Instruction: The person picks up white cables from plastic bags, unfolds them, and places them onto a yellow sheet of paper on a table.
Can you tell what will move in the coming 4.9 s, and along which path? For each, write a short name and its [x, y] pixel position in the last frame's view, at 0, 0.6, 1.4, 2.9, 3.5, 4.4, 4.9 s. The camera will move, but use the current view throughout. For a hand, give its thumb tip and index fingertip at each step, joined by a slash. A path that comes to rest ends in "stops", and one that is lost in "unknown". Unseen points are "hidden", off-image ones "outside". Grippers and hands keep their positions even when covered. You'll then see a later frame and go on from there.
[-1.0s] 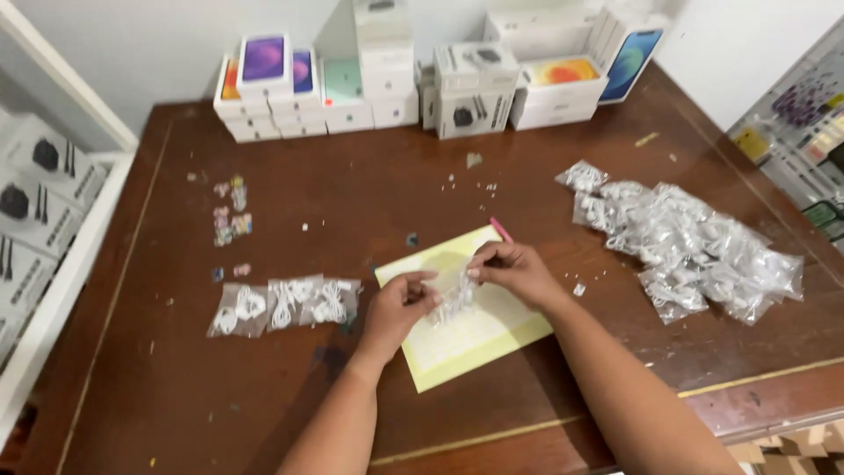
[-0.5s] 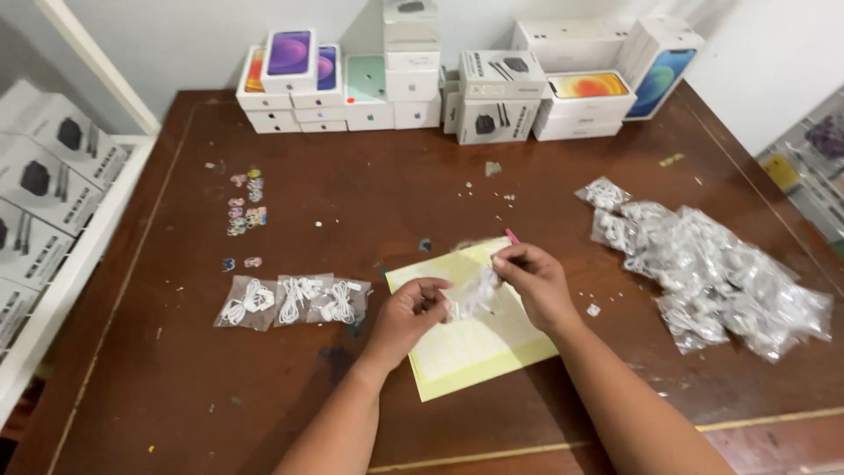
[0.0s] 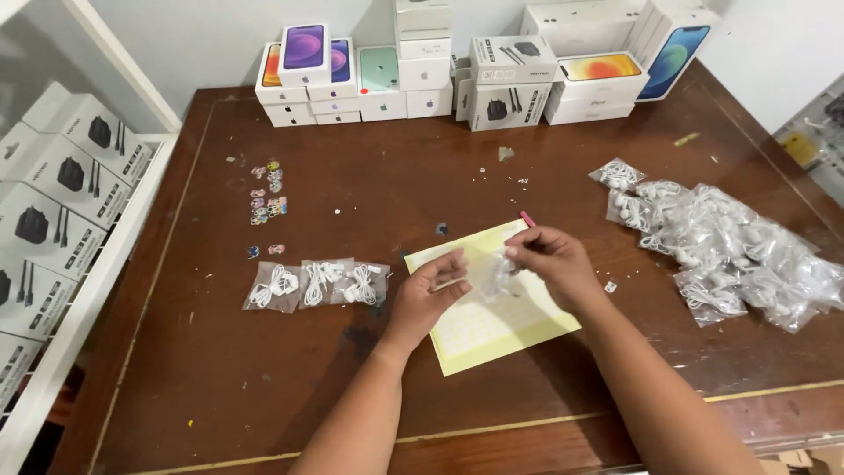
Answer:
clear plastic bag with white cable: [497, 277] [484, 296] [477, 296] [506, 298] [488, 280] [504, 293] [503, 306]
left hand: [470, 284]/[458, 252] [467, 283]/[470, 267] [448, 280]/[455, 273] [492, 304]/[484, 257] [471, 272]/[452, 248] [496, 307]/[479, 258] [484, 291]/[495, 283]
right hand: [505, 252]/[510, 243] [501, 278]/[502, 261] [512, 285]/[515, 288] [515, 261]/[515, 272] [507, 272]/[502, 254] [525, 258]/[515, 267] [521, 271]/[509, 274]

